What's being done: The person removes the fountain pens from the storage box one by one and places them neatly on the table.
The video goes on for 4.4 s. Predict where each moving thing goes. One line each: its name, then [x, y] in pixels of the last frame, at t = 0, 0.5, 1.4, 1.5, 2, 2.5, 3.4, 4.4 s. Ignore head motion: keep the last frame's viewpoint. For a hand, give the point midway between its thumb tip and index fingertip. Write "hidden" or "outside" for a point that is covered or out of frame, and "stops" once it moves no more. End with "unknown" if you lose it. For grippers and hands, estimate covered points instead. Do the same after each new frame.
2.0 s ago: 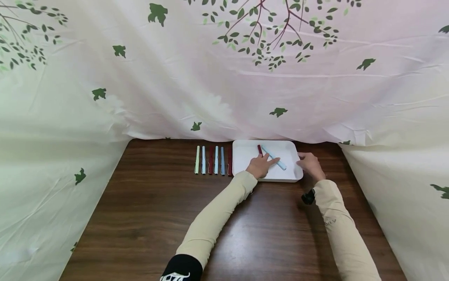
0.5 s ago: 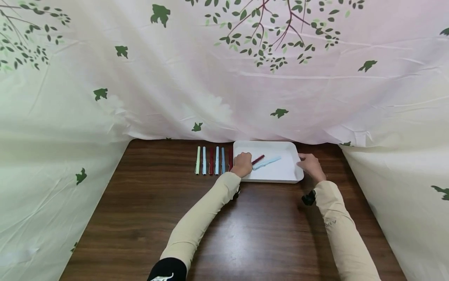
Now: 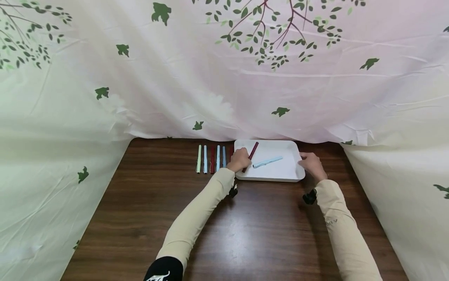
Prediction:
dark red fountain pen: [251, 155] [249, 154] [241, 149] [239, 150] [226, 151] [214, 152] [193, 157] [192, 158]
left hand: [251, 161] [253, 156] [244, 153] [243, 153] [229, 153] [217, 154] [195, 158] [195, 158]

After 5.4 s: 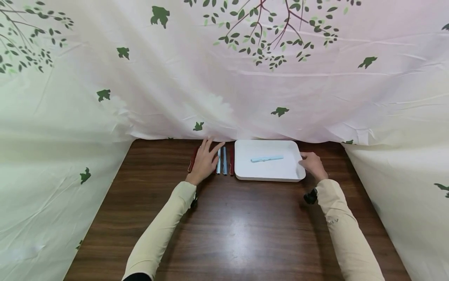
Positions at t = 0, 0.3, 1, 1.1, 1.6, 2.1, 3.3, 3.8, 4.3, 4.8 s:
light blue fountain pen: [267, 158] [267, 158] [267, 158] [267, 158] [267, 158] [267, 158] [256, 165] stops
left hand: [224, 149] [236, 149] [254, 151] [256, 152] [266, 163] [266, 167] [254, 166] stops

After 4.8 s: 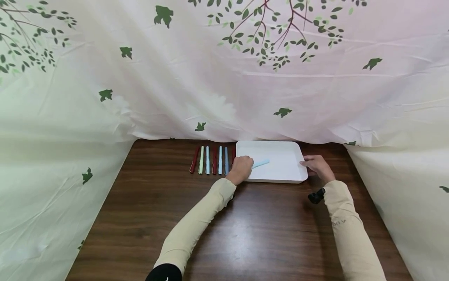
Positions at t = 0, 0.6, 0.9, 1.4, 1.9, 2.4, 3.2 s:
light blue fountain pen: [255, 165] [251, 157] [243, 155] [227, 153] [211, 153] [199, 155] [187, 159]
left hand: [254, 168] [253, 161] [246, 159] [228, 157] [214, 158] [201, 159] [189, 162]

